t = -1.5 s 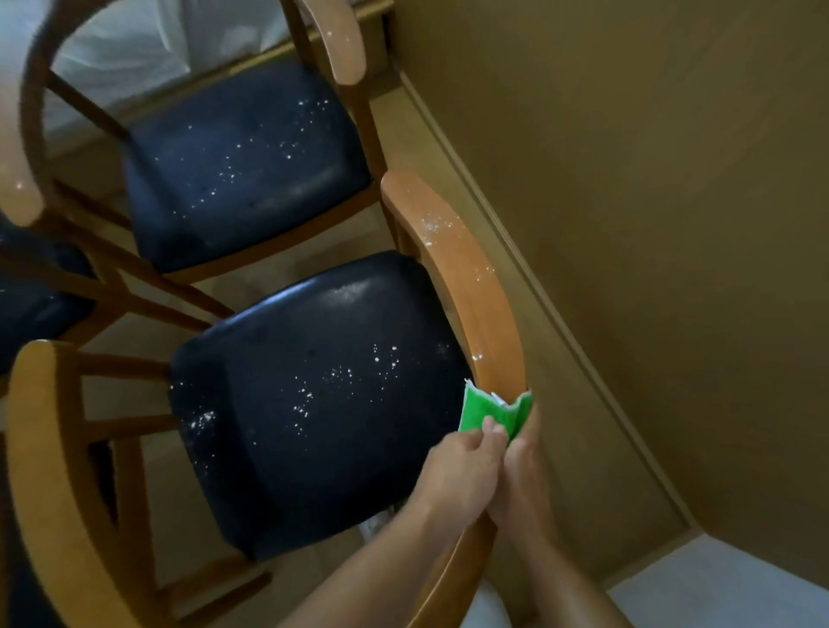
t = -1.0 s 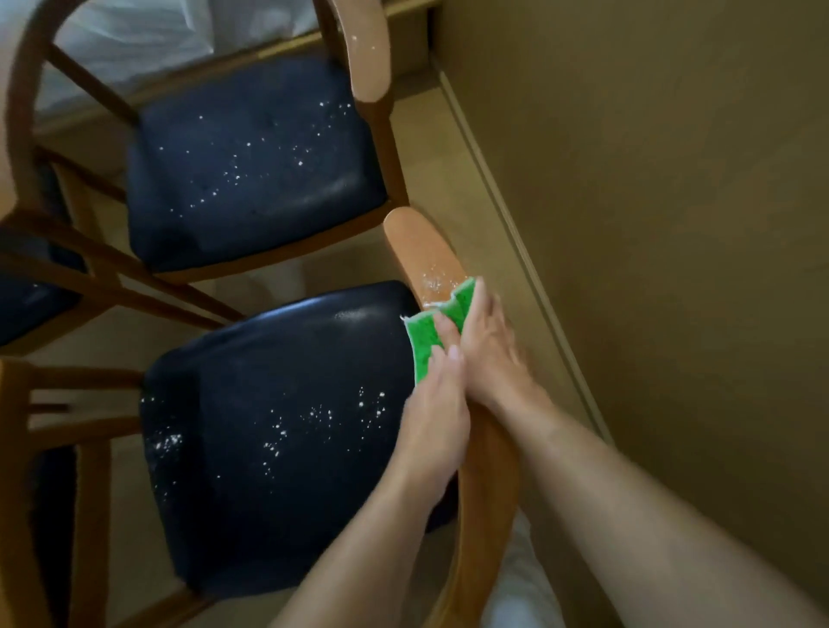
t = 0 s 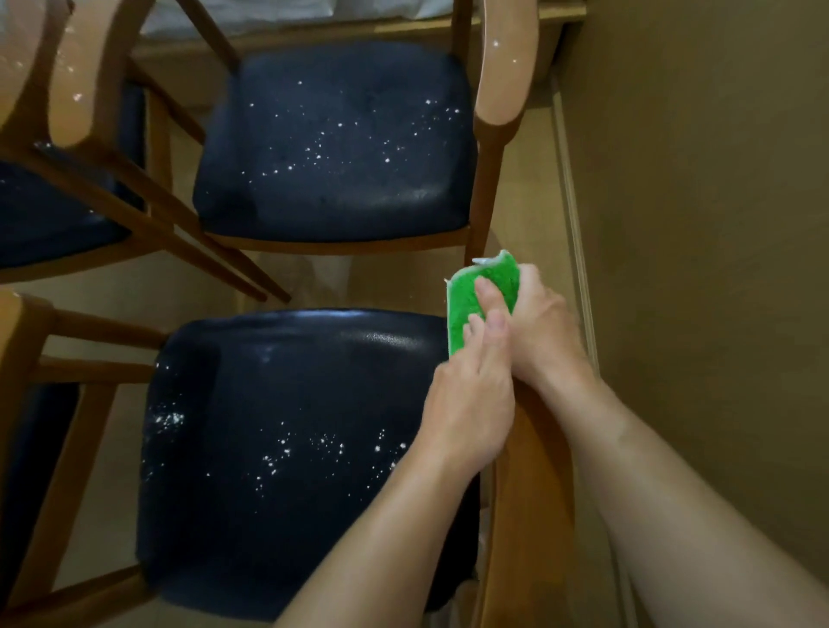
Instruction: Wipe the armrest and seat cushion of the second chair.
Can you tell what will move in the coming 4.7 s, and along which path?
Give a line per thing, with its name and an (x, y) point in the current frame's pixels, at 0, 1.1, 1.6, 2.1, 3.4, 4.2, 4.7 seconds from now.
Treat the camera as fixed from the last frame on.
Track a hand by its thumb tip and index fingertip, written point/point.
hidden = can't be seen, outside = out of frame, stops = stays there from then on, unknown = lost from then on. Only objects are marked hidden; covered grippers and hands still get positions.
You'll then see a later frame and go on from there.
green cleaning cloth: (479, 295) (494, 335) (348, 352) (311, 414) (221, 467) (156, 480) (162, 480)
left hand: (482, 328)/(485, 316) (371, 401)/(423, 417) (219, 496)/(149, 488) (230, 569)/(137, 512) (230, 572)/(135, 511) (231, 574)/(162, 514) (234, 575)/(173, 516)
right hand: (481, 279)/(502, 281) (451, 375)/(444, 336) (347, 349)/(361, 350) (290, 448)/(299, 408) (225, 509)/(204, 472) (157, 513)/(133, 498) (175, 509)/(139, 493)

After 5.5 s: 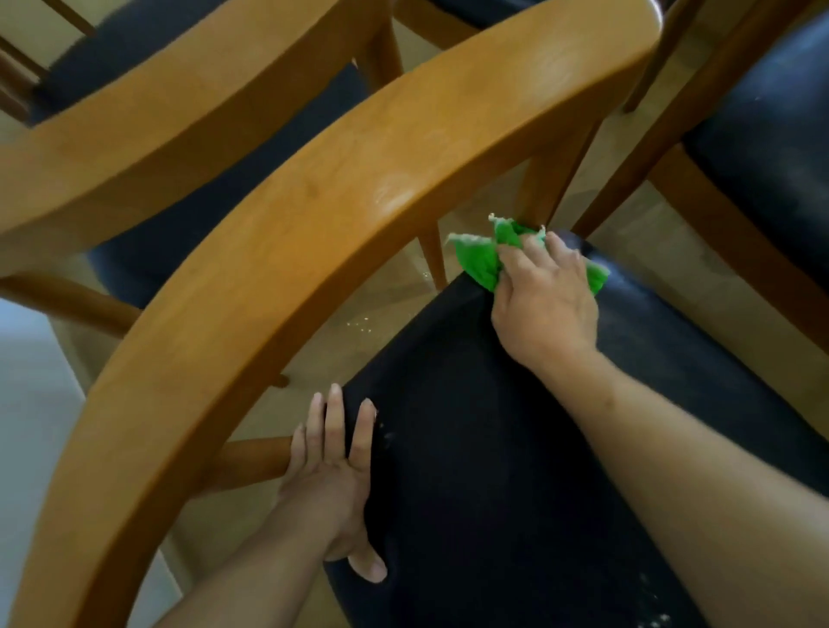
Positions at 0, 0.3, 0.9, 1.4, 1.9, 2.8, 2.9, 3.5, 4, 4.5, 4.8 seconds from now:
green cleaning cloth: (516, 258) (400, 368) (390, 426) (335, 502) (364, 546) (485, 257) (489, 273) (438, 311) outside (396, 548) (579, 459)
left hand: (379, 576)/(361, 406) (381, 574)/(359, 403) (382, 565)/(347, 403) (335, 555)/(331, 508) (159, 473)/(65, 351) (148, 431)/(101, 331) (152, 428)/(97, 331) (159, 420)/(98, 340) (161, 418)/(99, 336) (174, 423)/(114, 329) (180, 453)/(90, 347)
right hand: (509, 270)/(507, 251) (418, 389)/(389, 346) (411, 462)/(385, 411) (334, 583)/(301, 502) outside/(311, 577) (495, 277)/(503, 267) (455, 296)/(464, 284) (446, 354)/(435, 318) outside (402, 617)/(374, 530) (597, 500)/(584, 425)

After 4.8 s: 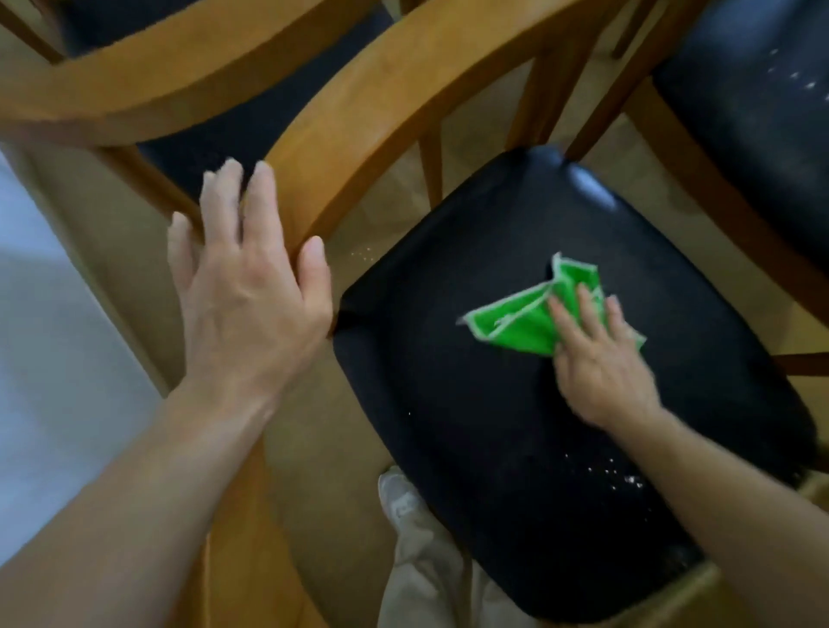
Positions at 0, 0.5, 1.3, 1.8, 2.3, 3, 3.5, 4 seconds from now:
green cleaning cloth: (551, 315) (537, 394) (623, 323) (610, 218) (549, 174) (599, 370) (708, 433) (785, 456)
left hand: (311, 231)/(252, 162) (495, 359)/(461, 270) (477, 375)/(449, 268) (481, 370)/(449, 268) (474, 374)/(448, 269) (480, 375)/(447, 268) (487, 370)/(452, 263) (489, 370)/(453, 262)
right hand: (561, 342)/(556, 289) (515, 414)/(552, 372) (606, 346)/(631, 305) (610, 241)/(627, 208) (521, 208)/(529, 168) (557, 394)/(595, 363) (668, 451)/(723, 439) (754, 473)/(803, 479)

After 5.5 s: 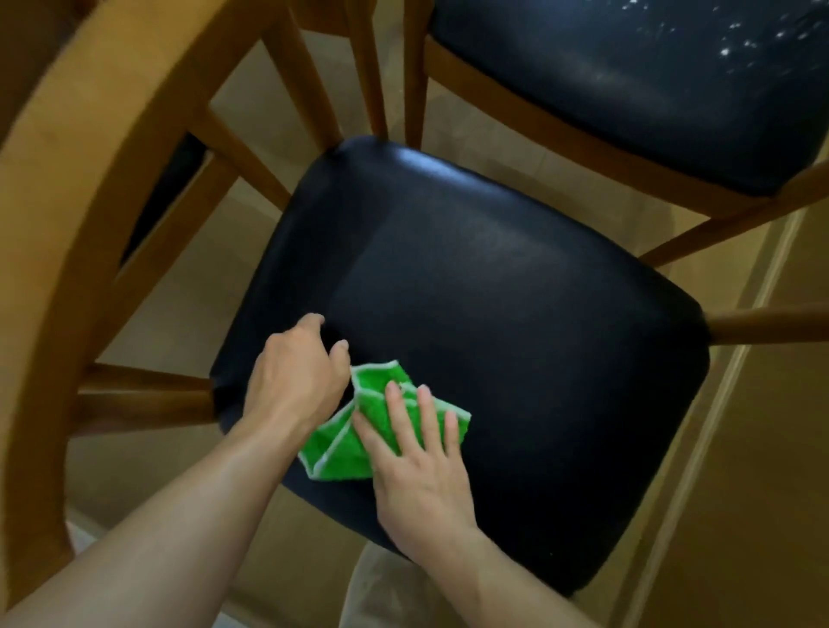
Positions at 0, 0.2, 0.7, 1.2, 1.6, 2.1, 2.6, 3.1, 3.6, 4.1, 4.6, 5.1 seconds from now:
green cleaning cloth: (378, 425) (431, 365) (476, 326) (474, 359) (459, 400) (453, 413) (440, 427) (414, 336) (398, 505) (285, 377) (345, 228) (314, 276)
left hand: (342, 332)/(316, 307) (330, 347)/(320, 339) (450, 358)/(437, 318) (454, 409)/(443, 378) (388, 449)/(420, 438) (445, 478)/(440, 482) (347, 462)/(346, 468) (263, 432)/(250, 408) (243, 379)/(235, 389) (180, 316)/(220, 342) (229, 346)/(240, 353) (214, 368)/(201, 332)
right hand: (378, 476)/(361, 412) (446, 391)/(431, 340) (509, 343)/(513, 303) (519, 377)/(524, 377) (485, 374)/(486, 354) (474, 379)/(486, 383) (432, 398)/(426, 351) (390, 318)/(402, 265) (420, 530)/(373, 490) (249, 399)/(238, 332) (322, 203)/(347, 158) (283, 268)/(277, 226)

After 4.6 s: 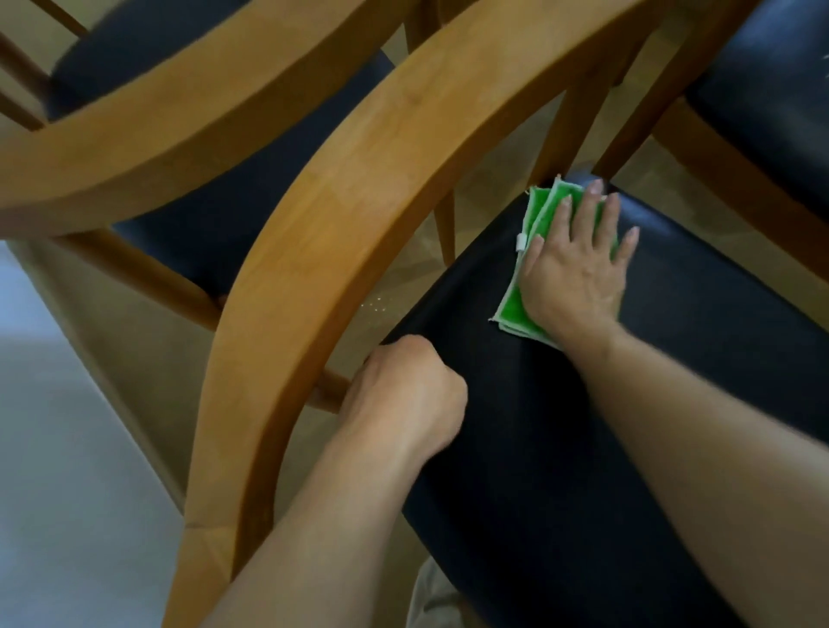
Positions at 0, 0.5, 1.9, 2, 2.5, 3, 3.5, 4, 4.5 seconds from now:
green cleaning cloth: (544, 265) (505, 307) outside (815, 625) outside (638, 605) outside outside (709, 543)
left hand: (428, 356)/(425, 365) (403, 374)/(387, 328) (675, 434)/(666, 300) (670, 432)/(657, 296) (665, 434)/(659, 294) (659, 416)/(636, 357) (573, 533)/(567, 540) (524, 522)/(518, 536) (610, 543)/(590, 563)
right hand: (537, 235)/(573, 197) (482, 289)/(481, 244) outside outside outside (586, 583)/(704, 605) outside outside (701, 536)/(699, 568)

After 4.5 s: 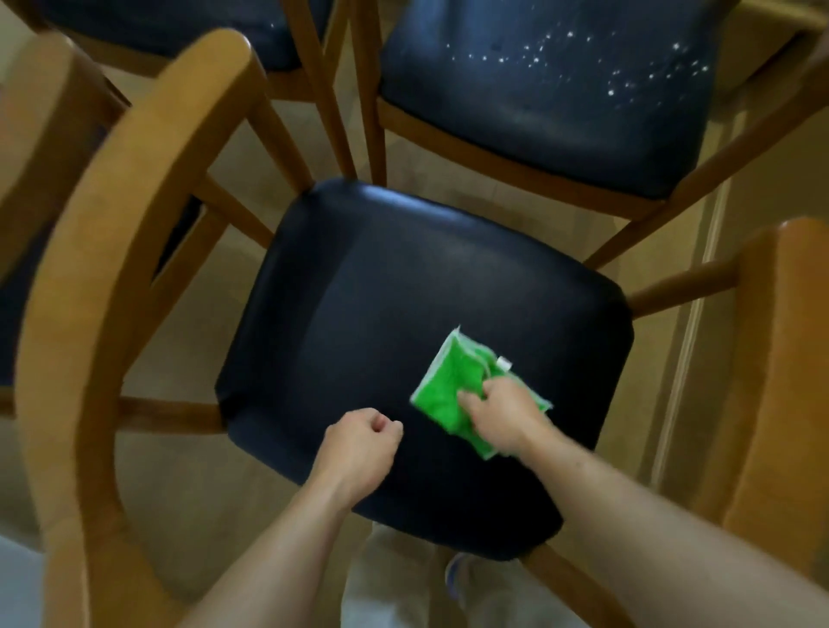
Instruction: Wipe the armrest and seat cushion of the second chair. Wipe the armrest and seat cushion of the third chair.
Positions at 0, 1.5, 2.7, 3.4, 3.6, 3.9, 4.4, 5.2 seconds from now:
green cleaning cloth: (471, 391) outside outside outside outside outside outside outside
left hand: (396, 420)/(394, 438) outside outside outside (793, 67)/(767, 66) (796, 30)/(799, 34) outside/(781, 58) outside/(801, 36)
right hand: (462, 389)/(475, 409) outside outside outside outside/(802, 33) outside outside outside

